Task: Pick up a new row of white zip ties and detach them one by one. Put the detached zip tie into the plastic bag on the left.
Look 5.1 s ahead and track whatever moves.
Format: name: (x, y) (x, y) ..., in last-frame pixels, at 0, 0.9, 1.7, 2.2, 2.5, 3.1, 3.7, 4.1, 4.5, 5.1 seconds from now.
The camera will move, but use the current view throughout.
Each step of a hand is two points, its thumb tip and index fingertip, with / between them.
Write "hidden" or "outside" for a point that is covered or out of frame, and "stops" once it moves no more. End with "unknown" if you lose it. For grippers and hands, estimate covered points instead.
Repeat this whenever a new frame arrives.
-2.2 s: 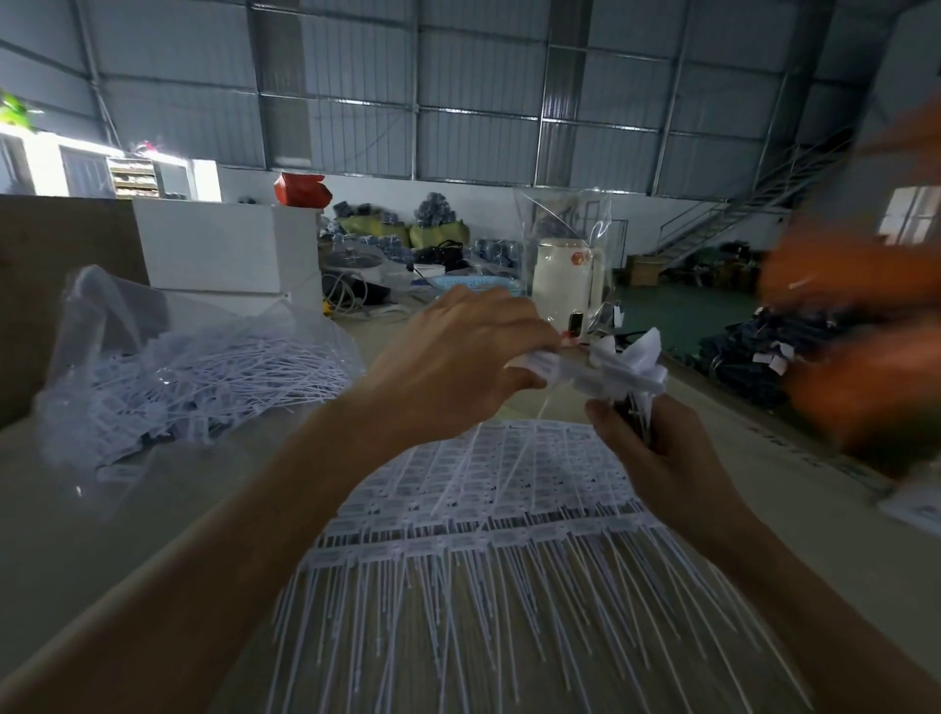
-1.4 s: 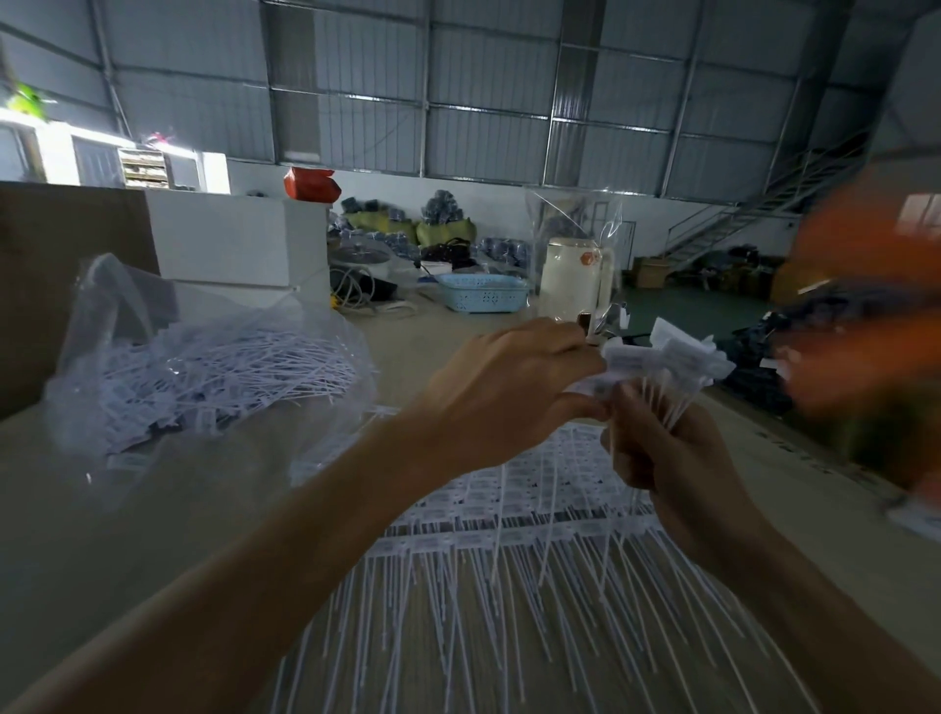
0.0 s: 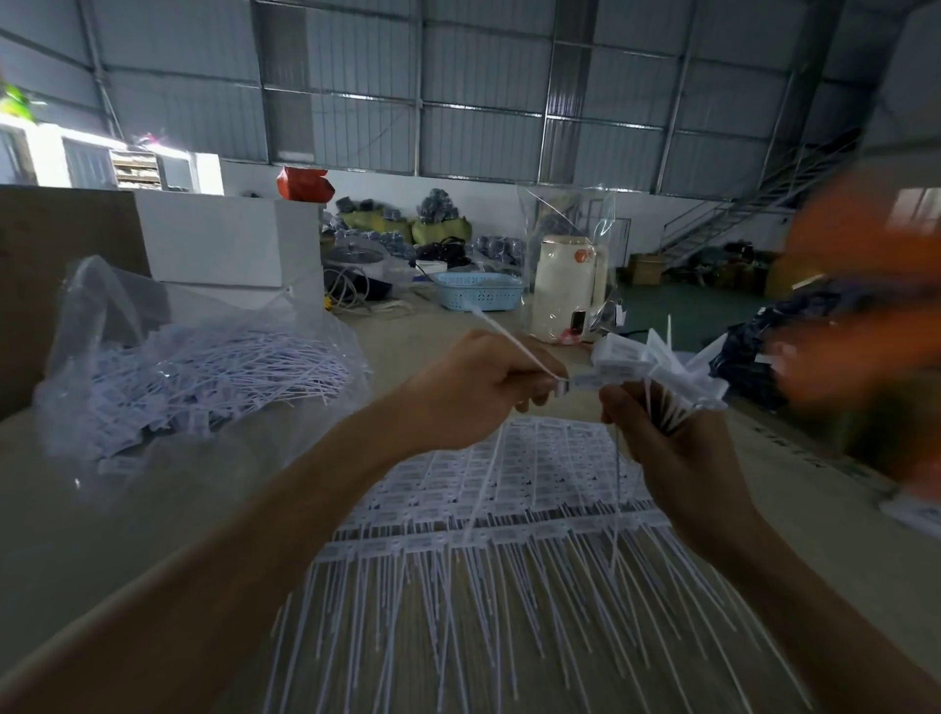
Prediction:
bunch of white zip ties: (662, 377) (641, 378) (676, 360) (694, 356) (681, 360) (669, 359) (670, 355) (659, 363) (646, 384) (347, 237)
short row of white zip ties: (566, 384) (541, 383) (562, 376) (595, 375) (583, 373) (587, 371) (577, 354) (587, 358) hidden hidden
left hand: (539, 379)/(554, 389) (540, 392)/(567, 372) (562, 390)/(598, 334) (562, 365)/(575, 367) (550, 367)/(557, 393) (554, 372)/(569, 361) (557, 361)/(571, 369) (576, 371)/(597, 369) (519, 361)/(521, 333) (155, 340)/(108, 288)
right hand: (614, 395)/(607, 428) (613, 401)/(604, 410) (604, 386)/(590, 416) (630, 379)/(617, 408) (623, 383)/(616, 417) (627, 376)/(631, 429) (635, 374)/(629, 421) (607, 385)/(607, 438) (613, 388)/(602, 438) (287, 249)/(261, 285)

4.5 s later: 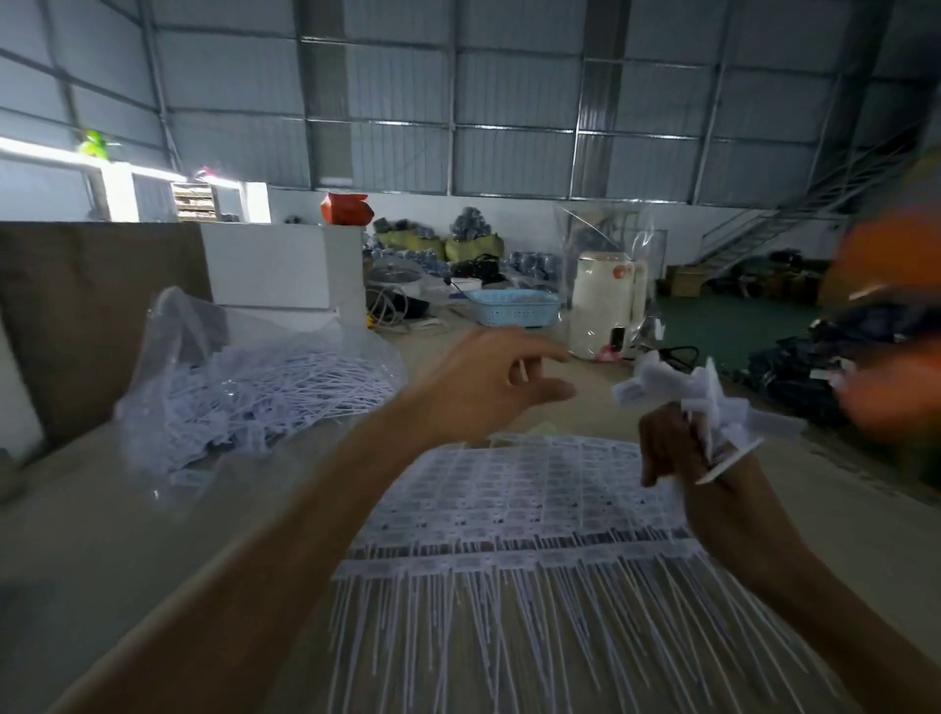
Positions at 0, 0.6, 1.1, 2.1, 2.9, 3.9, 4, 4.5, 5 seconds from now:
clear plastic bag of zip ties: (259, 395) (269, 383) (229, 393) (250, 400) stops
bunch of white zip ties: (703, 409) (409, 270) (283, 391) hidden hidden hidden hidden hidden hidden
long row of white zip ties: hidden hidden hidden (473, 436) (526, 436) (550, 326) (543, 307) (509, 364) (527, 396)
left hand: (569, 385)/(570, 356) (225, 362)/(186, 316) (193, 320)/(205, 313) (435, 319)/(454, 309) (523, 513)/(535, 477) (419, 368)/(417, 313) (417, 335)/(414, 277) (390, 296)/(392, 274) (377, 358)/(403, 341)
right hand: (667, 413)/(657, 464) (353, 282)/(330, 316) (313, 401)/(312, 361) (590, 466)/(575, 457) (639, 452)/(626, 420) (700, 370)/(704, 330) (714, 367)/(718, 333) (659, 420)/(644, 409) (660, 419)/(651, 414)

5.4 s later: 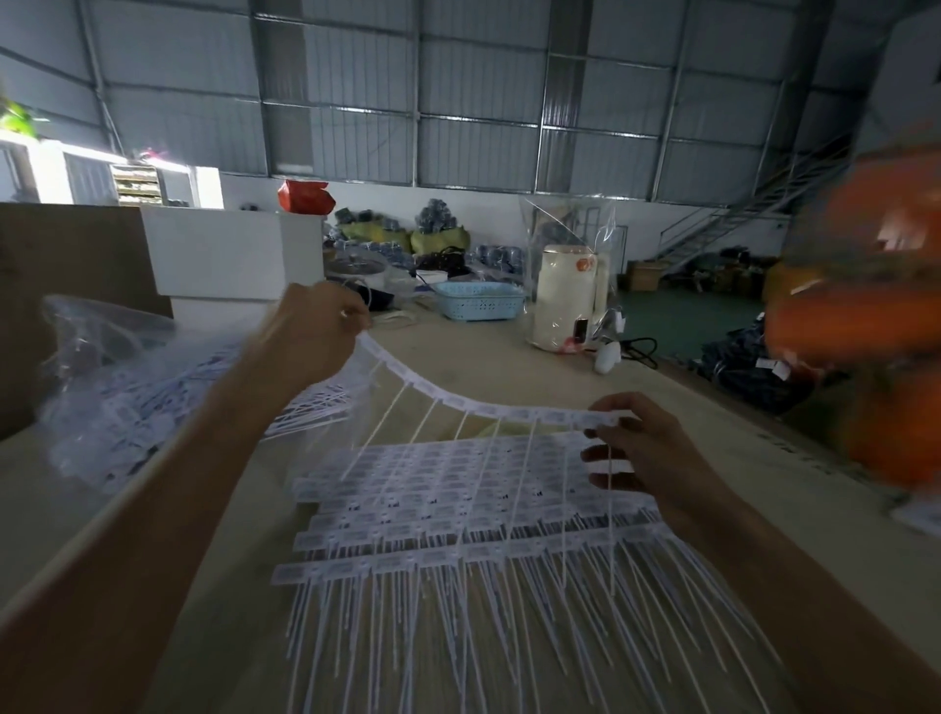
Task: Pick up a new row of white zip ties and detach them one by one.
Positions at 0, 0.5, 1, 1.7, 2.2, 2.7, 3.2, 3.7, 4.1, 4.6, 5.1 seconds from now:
long row of white zip ties: (478, 409) (451, 434) (460, 424) (508, 412) (515, 409) (515, 408) (501, 392) (507, 409) (508, 408) (518, 419) (505, 416)
bunch of white zip ties: hidden hidden hidden hidden hidden hidden (625, 364) (600, 383) (597, 378) (602, 397) (598, 397)
left hand: (352, 312)/(365, 323) (397, 285)/(413, 283) (542, 403)/(541, 379) (521, 394)/(527, 422) (544, 416)/(540, 411) (548, 413)/(532, 423) (548, 404)/(546, 397) (530, 434)/(546, 392) (532, 414)/(536, 406) (533, 411)/(531, 435) (535, 432)/(541, 409)
right hand: (597, 422)/(590, 418) (592, 409)/(577, 404) (591, 396)/(565, 384) (591, 402)/(563, 386) (590, 402)/(580, 400) (596, 389)/(589, 399) (625, 382)/(609, 397) (567, 399)/(561, 423) (561, 402)/(554, 440) (568, 407)/(574, 446) (565, 402)/(567, 447)

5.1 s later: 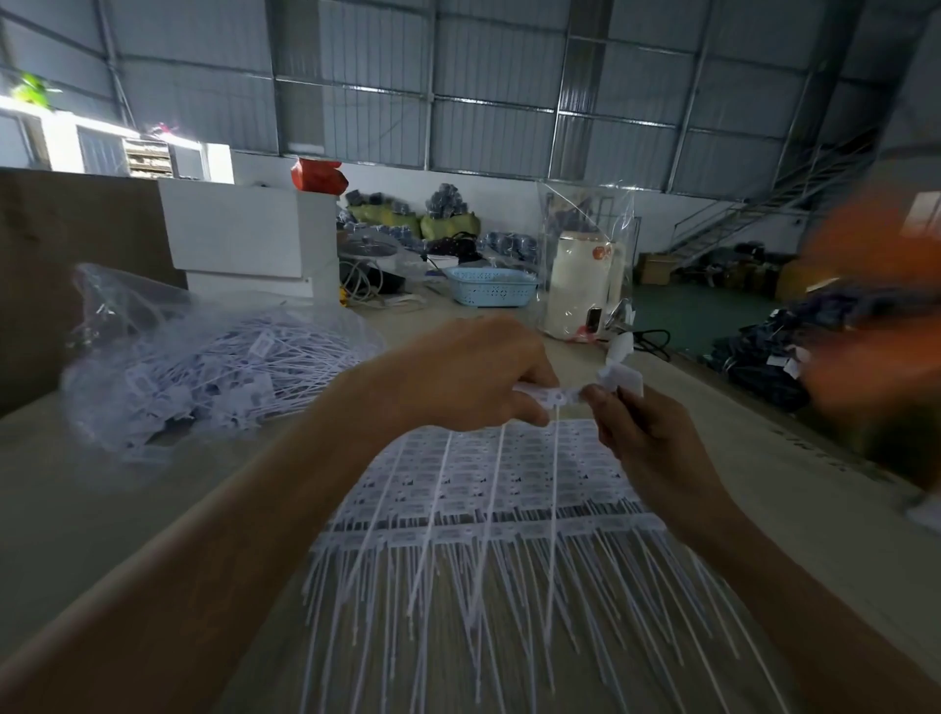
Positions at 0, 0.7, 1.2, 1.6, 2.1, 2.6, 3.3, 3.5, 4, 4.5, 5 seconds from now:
long row of white zip ties: (535, 395) (549, 378) (547, 377) (554, 379) (560, 388) (561, 393) (549, 391) (550, 393) (562, 376) (550, 375) (575, 375)
bunch of white zip ties: (622, 381) (616, 369) (644, 354) (638, 357) (633, 386) (634, 357) (636, 355) (636, 357) (637, 347) (651, 353) (639, 359)
left hand: (556, 414)/(563, 393) (589, 413)/(579, 379) (564, 397)/(591, 335) (558, 378)/(547, 375) (548, 373)/(557, 392) (572, 388)/(588, 387) (577, 401)/(581, 395) (577, 405)/(572, 398) (595, 397)/(611, 361) (558, 409)/(574, 358) (579, 377)/(576, 370)
right hand: (587, 386)/(589, 430) (597, 386)/(579, 426) (608, 381)/(588, 411) (598, 386)/(577, 423) (598, 395)/(586, 428) (616, 378)/(614, 415) (612, 374)/(622, 424) (606, 378)/(613, 429) (616, 361)/(583, 415) (620, 371)/(614, 419) (605, 384)/(606, 444)

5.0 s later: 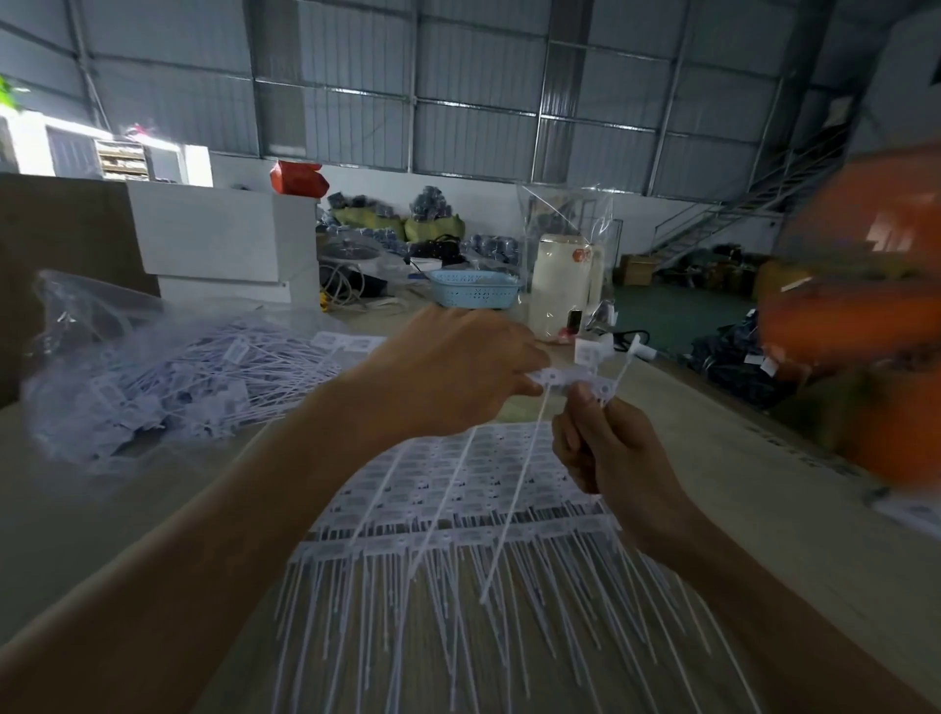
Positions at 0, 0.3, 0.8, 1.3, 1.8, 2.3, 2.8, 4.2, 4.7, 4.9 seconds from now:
long row of white zip ties: (547, 378) (548, 390) (529, 381) (534, 385) (525, 381) (531, 387) (516, 382) (519, 368) (523, 384) (510, 392)
bunch of white zip ties: (609, 362) (603, 367) (612, 359) (606, 363) (602, 371) (607, 367) (688, 344) (626, 366) (636, 366) (615, 421)
left hand: (550, 380)/(548, 373) (539, 384)/(539, 393) (560, 412)/(566, 372) (541, 430)/(558, 373) (517, 382)/(521, 370) (518, 374)/(516, 385) (539, 397)/(550, 386) (533, 371)/(538, 363) (524, 360)/(527, 372) (518, 373)/(519, 386)
right hand: (576, 387)/(578, 447) (571, 400)/(581, 441) (597, 363)/(586, 423) (571, 392)/(572, 433) (563, 395)/(572, 447) (568, 397)/(563, 425) (652, 344)/(638, 387) (586, 378)/(574, 406) (560, 409)/(569, 430) (558, 428)/(562, 423)

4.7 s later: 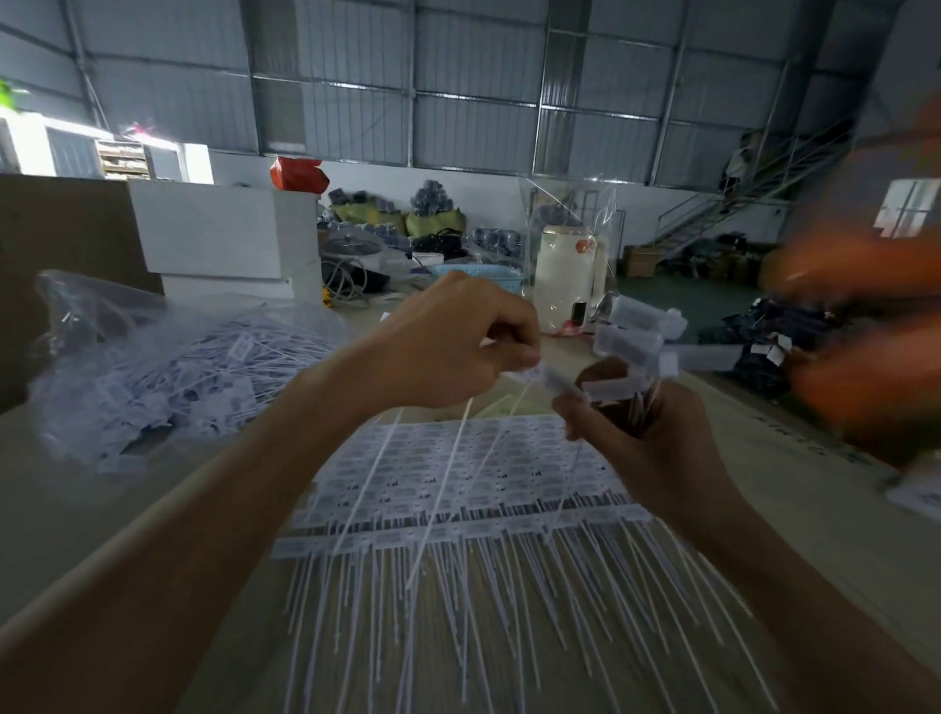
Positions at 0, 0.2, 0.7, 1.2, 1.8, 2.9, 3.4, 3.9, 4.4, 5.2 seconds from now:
long row of white zip ties: (529, 375) (516, 383) (514, 387) (480, 391) (519, 347) (546, 364) (528, 367) (505, 408) (529, 378) (546, 350)
bunch of white zip ties: (644, 355) (623, 412) (579, 390) (653, 338) (636, 348) (646, 362) (627, 356) (594, 371) (620, 372) (652, 360)
left hand: (530, 352)/(533, 363) (524, 364)/(525, 377) (522, 371)/(517, 378) (503, 375)/(503, 382) (519, 345)/(553, 327) (532, 357)/(536, 362) (537, 356)/(555, 363) (526, 401)/(542, 406) (553, 414)/(545, 377) (545, 356)/(548, 340)
right hand: (567, 399)/(576, 420) (566, 419)/(569, 414) (543, 426)/(540, 480) (623, 366)/(610, 404) (612, 351)/(583, 394) (602, 362)/(587, 401) (588, 386)/(580, 411) (596, 405)/(577, 414) (576, 378)/(576, 423) (595, 370)/(582, 416)

